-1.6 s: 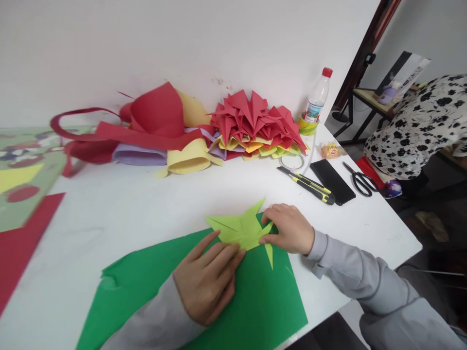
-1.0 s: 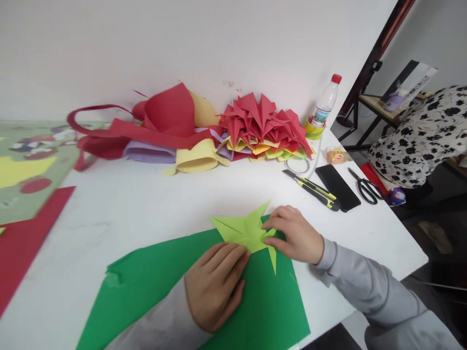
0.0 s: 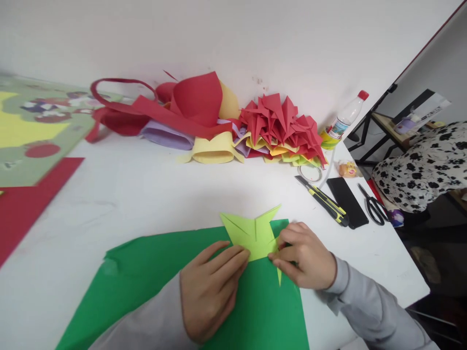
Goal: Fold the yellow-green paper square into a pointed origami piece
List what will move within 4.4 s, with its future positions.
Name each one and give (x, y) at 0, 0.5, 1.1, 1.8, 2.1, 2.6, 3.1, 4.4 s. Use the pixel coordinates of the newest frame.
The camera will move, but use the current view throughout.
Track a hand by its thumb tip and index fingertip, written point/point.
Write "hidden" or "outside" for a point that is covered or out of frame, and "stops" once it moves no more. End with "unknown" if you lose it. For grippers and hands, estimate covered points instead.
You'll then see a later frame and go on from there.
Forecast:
left hand: (234, 277)/(252, 264) (237, 274)/(251, 258) (233, 282)/(252, 269) (234, 280)/(255, 264) (238, 280)/(257, 265) (245, 283)/(256, 265) (240, 282)/(253, 264) (221, 277)/(254, 259)
right hand: (274, 257)/(275, 263) (271, 255)/(269, 252) (266, 271)/(270, 271) (271, 255)/(274, 263) stops

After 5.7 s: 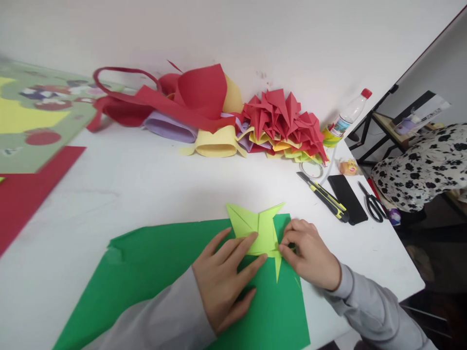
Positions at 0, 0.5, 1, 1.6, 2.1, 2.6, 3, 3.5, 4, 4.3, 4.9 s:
left hand: (250, 284)/(266, 258) (250, 279)/(266, 259) (258, 285)/(268, 260) (267, 291)/(276, 258) (264, 289)/(272, 258) (238, 278)/(258, 259) (244, 279)/(259, 260) (250, 280)/(262, 260) (245, 271)/(258, 259) (247, 272)/(258, 262) (255, 274)/(263, 259)
right hand: (281, 247)/(283, 253) (278, 249)/(283, 253) (279, 246)/(283, 249) (274, 249)/(282, 249) (270, 252)/(284, 245) (274, 258)/(285, 246) (277, 246)/(284, 245) (263, 254)/(269, 253) (267, 273)/(274, 260) (272, 266)/(279, 263) (261, 270)/(267, 265)

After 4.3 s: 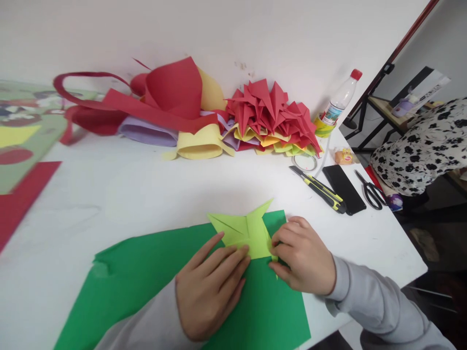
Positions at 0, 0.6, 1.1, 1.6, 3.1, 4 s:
yellow-green origami paper: (249, 240) (248, 240) (249, 243) (248, 243) (245, 240) (247, 254)
left hand: (242, 273)/(253, 262) (250, 274)/(258, 258) (233, 277)/(250, 264) (230, 282)/(247, 266) (220, 248)/(238, 242) (237, 290)/(248, 260)
right hand: (268, 265)/(275, 260) (256, 270)/(263, 264) (270, 258)/(275, 269) (276, 258)/(282, 268) (263, 254)/(269, 255) (261, 254)/(268, 251)

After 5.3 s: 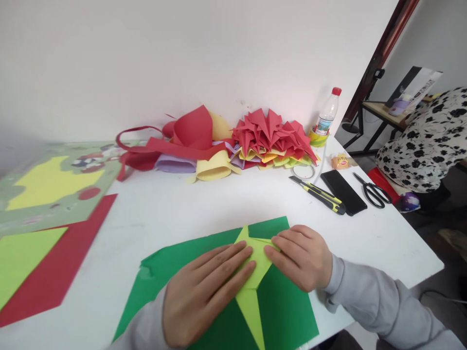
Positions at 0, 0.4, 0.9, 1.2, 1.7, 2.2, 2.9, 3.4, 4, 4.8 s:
yellow-green origami paper: (252, 266) (251, 262) (244, 274) (250, 275) (249, 268) (249, 268) (251, 257) (245, 240) (243, 248) (243, 256)
left hand: (224, 283)/(257, 265) (197, 281)/(232, 263) (241, 299)/(247, 249) (259, 290)/(255, 247) (245, 275)/(248, 253) (239, 272)/(247, 253) (247, 268)/(252, 242) (223, 250)/(225, 233) (249, 254)/(247, 256) (259, 286)/(262, 267)
right hand: (276, 256)/(267, 250) (289, 256)/(279, 247) (274, 278)/(264, 264) (275, 287)/(263, 269) (269, 291)/(260, 279) (268, 281)/(260, 273) (275, 256)/(259, 247) (281, 229)/(290, 197) (266, 246)/(271, 239) (265, 253)/(267, 245)

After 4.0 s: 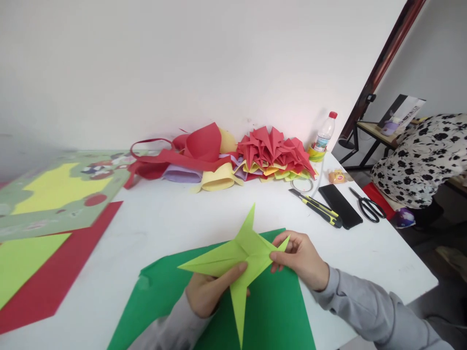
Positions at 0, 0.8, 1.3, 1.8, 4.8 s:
yellow-green origami paper: (244, 259) (245, 267) (232, 264) (224, 266) (232, 263)
left hand: (251, 264)/(247, 267) (260, 296)/(262, 278) (248, 267)/(251, 265) (241, 263)/(243, 262) unknown
right hand: (267, 256)/(271, 251) (266, 263)/(267, 256) (259, 280)/(256, 280) (252, 293)/(255, 257) (251, 272)/(257, 281)

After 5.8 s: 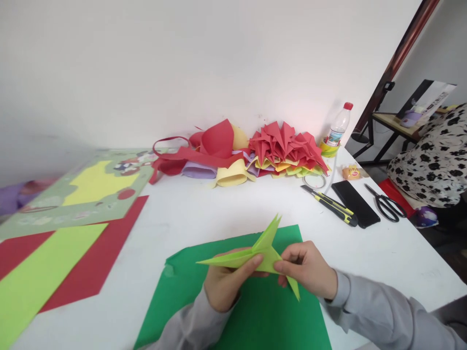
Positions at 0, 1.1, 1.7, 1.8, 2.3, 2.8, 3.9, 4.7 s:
yellow-green origami paper: (259, 258) (273, 264) (273, 263) (273, 263) (274, 263) (275, 260) (255, 253) (255, 255)
left hand: (261, 252)/(265, 257) (248, 239)/(234, 286) (230, 232)/(227, 280) (225, 231)/(228, 278) (235, 235)/(229, 269) (243, 236)/(239, 273) (274, 261)/(262, 287) (271, 258)/(264, 285)

